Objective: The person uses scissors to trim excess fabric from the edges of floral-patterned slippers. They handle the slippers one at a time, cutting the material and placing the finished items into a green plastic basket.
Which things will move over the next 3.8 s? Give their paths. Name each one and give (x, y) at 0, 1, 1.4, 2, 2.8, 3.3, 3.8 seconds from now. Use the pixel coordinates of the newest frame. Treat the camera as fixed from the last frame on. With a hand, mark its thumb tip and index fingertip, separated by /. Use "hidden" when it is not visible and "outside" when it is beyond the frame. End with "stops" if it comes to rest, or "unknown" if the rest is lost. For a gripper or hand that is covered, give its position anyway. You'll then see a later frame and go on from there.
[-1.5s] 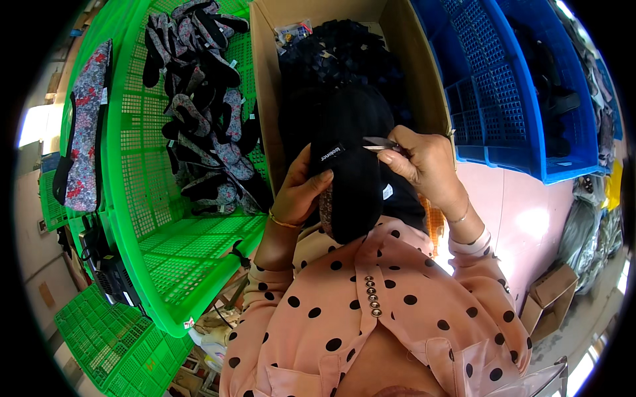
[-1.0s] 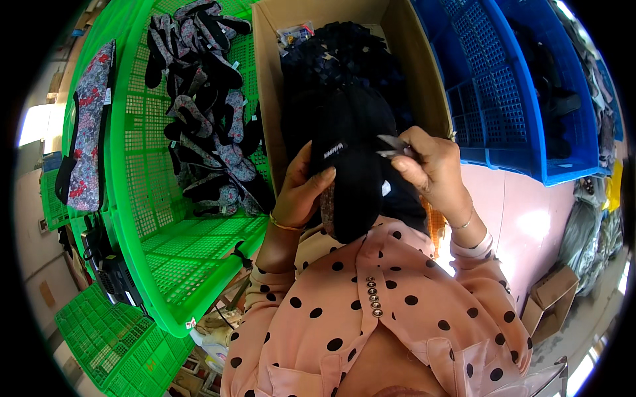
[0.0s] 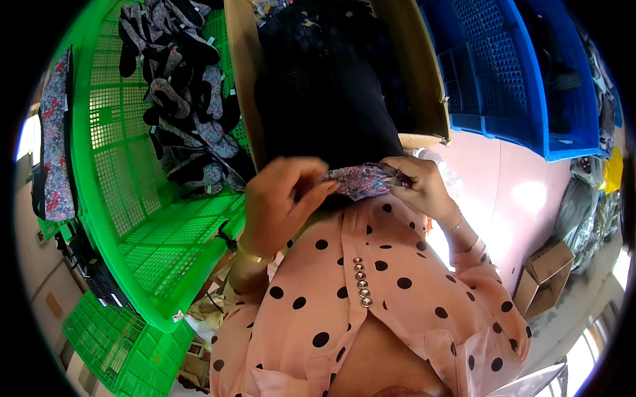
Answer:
metal thread snips: (395, 177) (381, 159) (401, 160) (393, 128) (401, 193) (396, 143) (359, 69)
floral and black slipper: (353, 182) (364, 183) (358, 173) (316, 116) (383, 215) (375, 183) (343, 79)
left hand: (328, 184)/(319, 181) (357, 150)/(356, 159) (325, 151)/(324, 144) (371, 165)/(342, 136) (375, 241)/(376, 216) (369, 189)/(366, 178) (329, 73)/(323, 71)
right hand: (393, 184)/(383, 162) (374, 169)/(393, 160) (390, 170)/(397, 158) (369, 131)/(374, 128) (398, 241)/(390, 207) (379, 182)/(377, 173) (346, 88)/(361, 75)

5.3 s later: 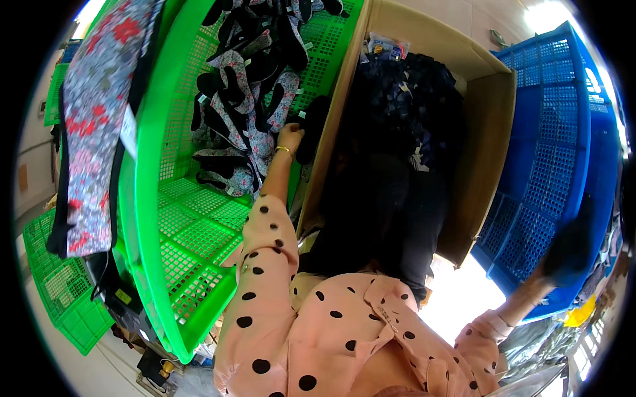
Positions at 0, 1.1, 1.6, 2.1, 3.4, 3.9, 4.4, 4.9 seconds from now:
metal thread snips: hidden (453, 255) (437, 281) (436, 285) (445, 274) (459, 286) (451, 274) (455, 268)
floral and black slipper: hidden (394, 257) (406, 286) (394, 289) (398, 286) (415, 277) (412, 271) (407, 265)
left hand: (304, 129)/(297, 123) (382, 276)/(394, 270) (405, 283)/(409, 274) (408, 271)/(408, 261) (404, 253)/(402, 255) (420, 274)/(431, 247) (416, 257)/(421, 228) (409, 247)/(411, 222)
right hand: (566, 245)/(561, 237) (430, 267)/(430, 253) (419, 290)/(418, 275) (419, 290)/(418, 276) (442, 275)/(439, 273) (451, 285)/(440, 277) (438, 264)/(449, 262) (445, 275)/(455, 262)

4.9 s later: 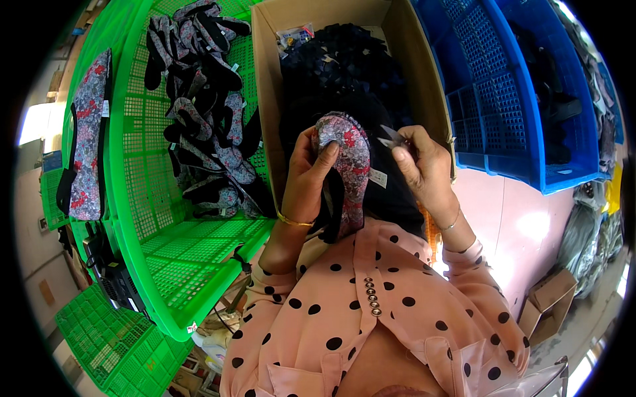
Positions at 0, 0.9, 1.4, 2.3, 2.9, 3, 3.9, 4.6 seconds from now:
metal thread snips: (399, 142) (377, 144) (443, 132) (403, 131) (409, 149) (402, 159) (410, 140) (401, 141)
floral and black slipper: (349, 164) (344, 164) (316, 156) (363, 141) (334, 183) (337, 182) (345, 167) (361, 151)
left hand: (334, 142)/(331, 126) (326, 141)/(324, 126) (280, 190)/(286, 174) (365, 160)/(370, 140) (388, 142)/(381, 141) (389, 138)/(383, 138) (346, 111)/(337, 91) (359, 148)/(356, 141)
right hand: (388, 150)/(400, 139) (356, 154)/(370, 129) (452, 128)/(427, 137) (381, 143)/(379, 138) (412, 151)/(409, 151) (400, 163)/(404, 164) (411, 143)/(411, 156) (393, 145)/(393, 138)

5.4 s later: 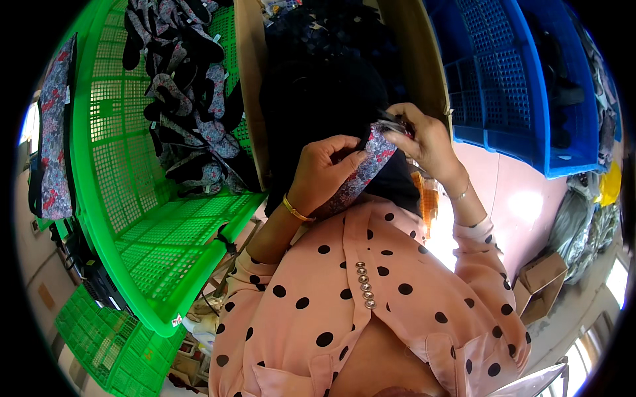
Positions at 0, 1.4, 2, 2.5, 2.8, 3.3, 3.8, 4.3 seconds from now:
metal thread snips: (396, 124) (399, 169) (377, 187) (360, 144) (382, 138) (394, 100) (387, 90) (401, 91)
floral and black slipper: (363, 167) (384, 208) (357, 211) (333, 152) (346, 155) (350, 148) (356, 151) (352, 153)
left hand: (364, 159)/(362, 148) (364, 195)/(372, 178) (363, 244)/(370, 212) (318, 124)/(316, 117) (332, 139)/(334, 122) (320, 136)/(322, 127) (350, 135)/(352, 126) (328, 129)/(324, 119)
right hand: (383, 138)/(393, 126) (387, 198)/(384, 188) (377, 240)/(359, 201) (361, 155)/(363, 135) (390, 138)/(388, 125) (375, 107)/(382, 104) (367, 98)/(381, 109) (383, 103)/(383, 100)

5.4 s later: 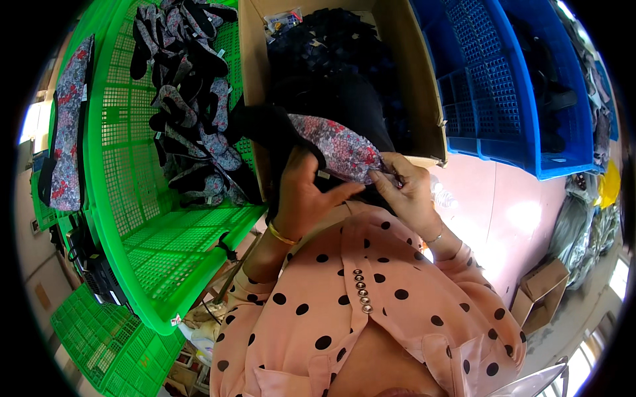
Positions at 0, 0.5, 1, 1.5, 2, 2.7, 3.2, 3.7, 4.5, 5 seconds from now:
metal thread snips: (393, 176) (397, 128) (382, 137) (426, 114) (408, 100) (392, 150) (381, 125) (376, 129) (373, 133) (379, 141)
floral and black slipper: (323, 142) (333, 136) (341, 126) (321, 127) (325, 132) (333, 133) (335, 134) (337, 137) (339, 136) (330, 131)
left hand: (354, 176)/(336, 141) (362, 163)/(334, 151) (324, 121)/(332, 122) (298, 117)/(313, 106) (302, 125)/(314, 114) (311, 132)/(320, 120) (313, 133)/(326, 122) (314, 134)/(327, 124) (315, 133)/(329, 123) (305, 128)/(319, 118)
right hand: (371, 177)/(372, 159) (371, 136)/(375, 145) (356, 148)/(374, 129) (420, 111)/(407, 116) (382, 119)/(385, 129) (383, 155)/(393, 147) (372, 139)/(392, 125) (365, 141)/(385, 126) (365, 140)/(386, 133) (359, 144)/(362, 138)

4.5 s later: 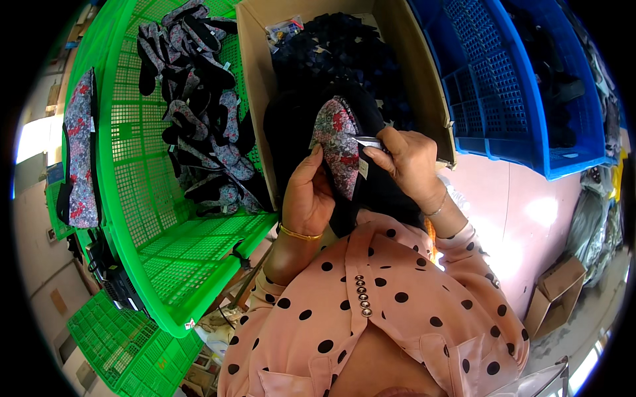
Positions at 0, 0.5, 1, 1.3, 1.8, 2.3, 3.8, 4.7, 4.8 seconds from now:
metal thread snips: (372, 143) (378, 152) (403, 140) (391, 170) (383, 210) (405, 204) (400, 106) (403, 61) (396, 56)
floral and black slipper: (338, 148) (329, 144) (340, 149) (324, 151) (384, 235) (383, 232) (360, 125) hidden hidden
floral and black slipper: (245, 132) (245, 132) (245, 132) (245, 132) (245, 132) (245, 132) (245, 132) (256, 122) (238, 118)
left hand: (314, 147)/(328, 136) (303, 143)/(317, 132) (348, 172)/(347, 155) (372, 190)/(342, 148) (388, 255)/(385, 229) (381, 247)/(377, 225) (317, 120)/(310, 112) (265, 129)/(253, 127) (257, 127)/(238, 124)
right hand: (363, 151)/(385, 142) (357, 156)/(361, 149) (380, 154)/(390, 149) (365, 178)/(378, 177) (379, 234)/(374, 199) (387, 230)/(384, 225) (402, 109)/(406, 105) (411, 55)/(398, 69) (393, 61)/(384, 74)

